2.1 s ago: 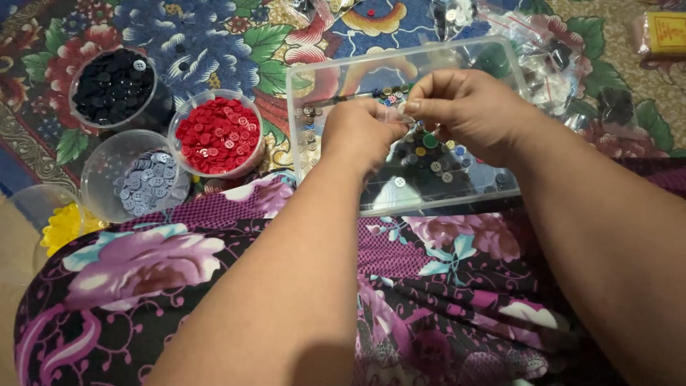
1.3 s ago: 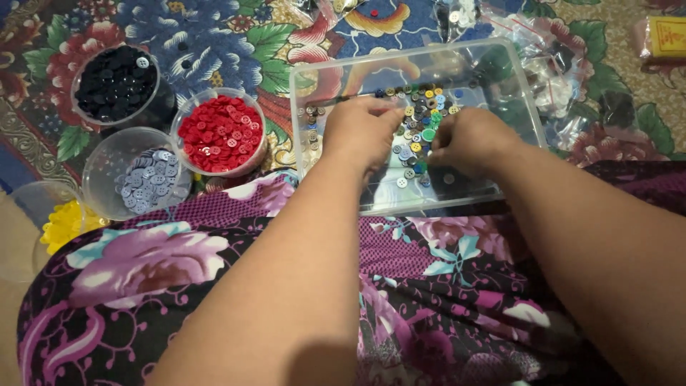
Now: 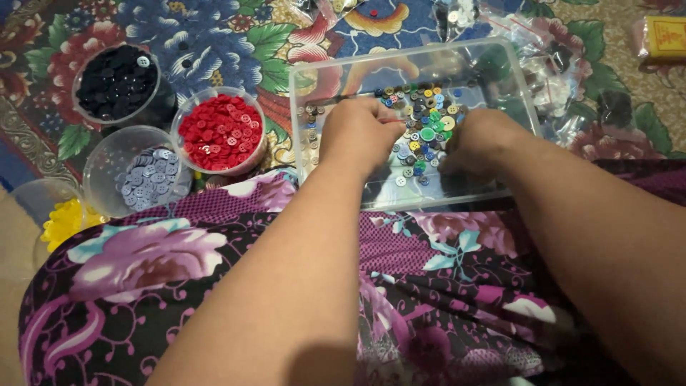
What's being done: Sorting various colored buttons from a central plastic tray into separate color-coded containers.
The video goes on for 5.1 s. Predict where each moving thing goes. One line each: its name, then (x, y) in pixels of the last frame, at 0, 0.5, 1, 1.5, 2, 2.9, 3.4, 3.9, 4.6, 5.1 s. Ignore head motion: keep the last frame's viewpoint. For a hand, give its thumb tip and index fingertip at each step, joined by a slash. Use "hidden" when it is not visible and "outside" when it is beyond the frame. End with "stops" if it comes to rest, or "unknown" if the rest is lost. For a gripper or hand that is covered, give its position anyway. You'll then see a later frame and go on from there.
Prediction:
small zip bag of cream buttons: (397, 127) (397, 128) (399, 130) (400, 131) (396, 123) (397, 126) (374, 119) (366, 125) (380, 120) (385, 122)
left hand: (396, 131)/(395, 129) (396, 134)/(398, 133) (394, 138)/(398, 135) (397, 141)/(398, 137) (403, 142)/(395, 140) (402, 131)/(393, 130) (351, 92)/(341, 92) (354, 105)/(351, 99) (380, 125)/(375, 126) (378, 120)/(374, 113)
right hand: (446, 172)/(452, 163) (448, 109)/(445, 121) (446, 162)/(453, 157) (424, 133)/(429, 134) (407, 122)/(398, 124) (445, 109)/(436, 122) (437, 125)/(416, 110) (414, 125)/(402, 113) (404, 95)/(407, 91) (401, 106)/(384, 98)

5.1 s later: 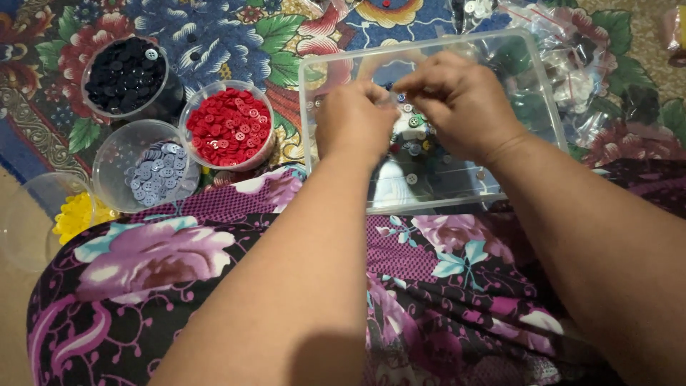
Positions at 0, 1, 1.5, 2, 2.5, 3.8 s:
small zip bag of cream buttons: (399, 116) (356, 96) (363, 99) (370, 102) (373, 109) (378, 116)
left hand: (391, 113)/(387, 106) (342, 86)/(351, 78) (330, 80)/(341, 70) (365, 95)/(365, 94) (371, 117)/(369, 120) (353, 132)/(343, 136)
right hand: (416, 99)/(398, 91) (415, 115)/(423, 119) (389, 139)/(369, 128) (405, 99)/(410, 107) (387, 107)/(392, 107) (404, 113)/(402, 109)

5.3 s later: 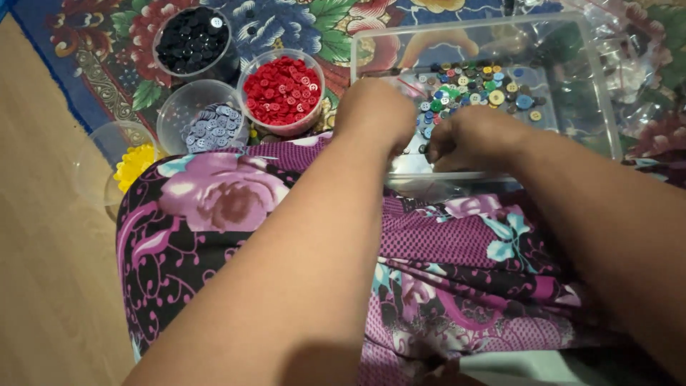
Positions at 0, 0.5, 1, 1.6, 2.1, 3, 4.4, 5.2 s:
small zip bag of cream buttons: (405, 90) (408, 108) (417, 113) (434, 108) (426, 104) (369, 64) (416, 143) (395, 145)
left hand: (394, 111)/(391, 121) (414, 82)/(422, 87) (405, 125)/(406, 131) (396, 86)/(412, 83) (420, 101)/(424, 99) (362, 78)/(370, 80) (426, 136)/(400, 142) (401, 99)/(384, 106)
right hand: (440, 173)/(436, 161) (445, 100)/(449, 102) (424, 115)/(429, 115) (465, 101)/(461, 98) (449, 82)/(443, 73) (485, 110)/(471, 84) (428, 113)/(434, 114) (500, 99)/(490, 93)

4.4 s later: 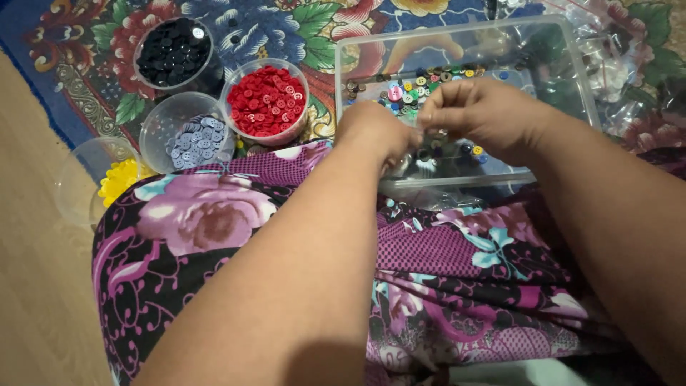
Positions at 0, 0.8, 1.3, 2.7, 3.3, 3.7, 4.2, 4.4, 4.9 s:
small zip bag of cream buttons: (405, 152) (384, 155) (385, 153) (414, 126) (441, 141) (438, 145) (446, 140) (534, 45) (624, 25)
left hand: (415, 145)/(389, 152) (388, 109)/(371, 116) (378, 119)/(375, 125) (403, 132)/(410, 128) (431, 134)/(427, 137) (428, 118)/(428, 115) (446, 125)/(445, 130) (442, 142)/(423, 129) (430, 135)/(424, 138)
right hand: (416, 123)/(422, 124) (488, 107)/(478, 101) (501, 109)/(500, 105) (423, 115)/(426, 115) (458, 99)/(463, 100) (444, 109)/(450, 110) (459, 118)/(450, 103) (578, 48)/(579, 39) (681, 74)/(666, 58)

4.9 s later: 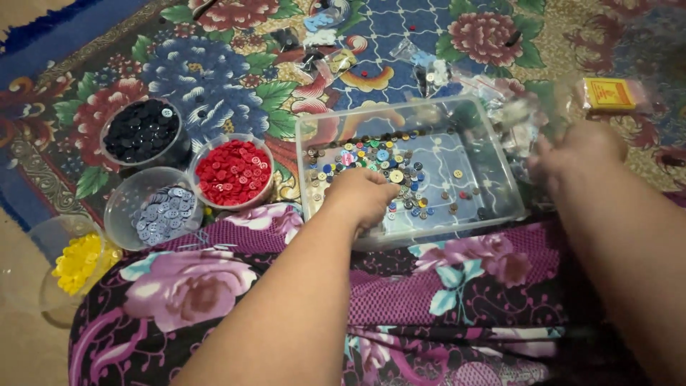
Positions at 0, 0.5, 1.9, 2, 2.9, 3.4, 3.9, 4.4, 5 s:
pack of zip bags with yellow label: (612, 95) (612, 95) (612, 95) (612, 95) (612, 95) (612, 95) (612, 95) (596, 89) (560, 122)
left hand: (394, 192)/(388, 193) (395, 194)/(389, 198) (395, 199)/(387, 196) (397, 200)/(388, 196) (400, 204)/(388, 201) (495, 155)/(488, 154) (542, 129)/(539, 131) (539, 124)/(531, 125) (539, 130)/(533, 131)
right hand: (582, 138)/(571, 125) (506, 140)/(491, 135) (542, 170)/(549, 172) (540, 167)/(545, 168) (502, 133)/(499, 145) (533, 133)/(534, 137) (548, 136)/(549, 136) (558, 125)/(565, 127) (566, 134)/(581, 127)

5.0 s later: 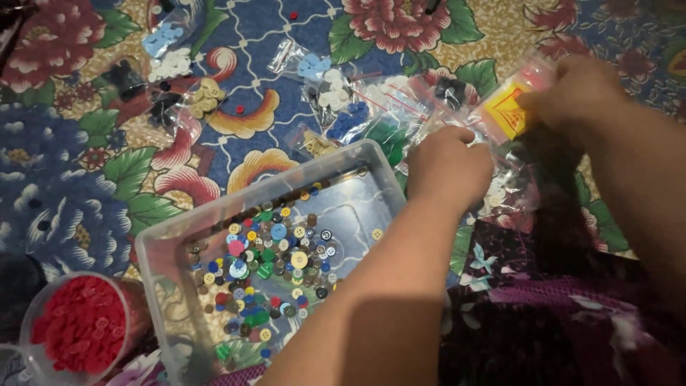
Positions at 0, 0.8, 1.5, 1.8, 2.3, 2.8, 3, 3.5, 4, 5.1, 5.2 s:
pack of zip bags with yellow label: (514, 105) (432, 281) (413, 329) (406, 349) (393, 380) stops
small empty clear zip bag: hidden hidden hidden (329, 307) (294, 312) (291, 299) (286, 303) (313, 294) (312, 304) (295, 287) (297, 286)
left hand: (474, 153)/(473, 142) (494, 280)/(470, 245) (352, 381)/(336, 322) (318, 350)/(312, 308) (263, 332)/(279, 317) (289, 292)/(301, 292) (289, 291)/(292, 297) (288, 296)/(290, 292) (290, 306)/(274, 286) (308, 306)/(280, 265) (306, 303)/(290, 277)
right hand: (530, 107)/(550, 92) (429, 211)/(449, 217) (432, 254)/(446, 195) (335, 303)/(341, 279) (293, 296)/(305, 290) (298, 306)/(304, 295) (292, 311)/(297, 304) (308, 278)/(322, 277) (311, 299)/(327, 287) (301, 283)/(310, 300) (303, 274)/(315, 292)

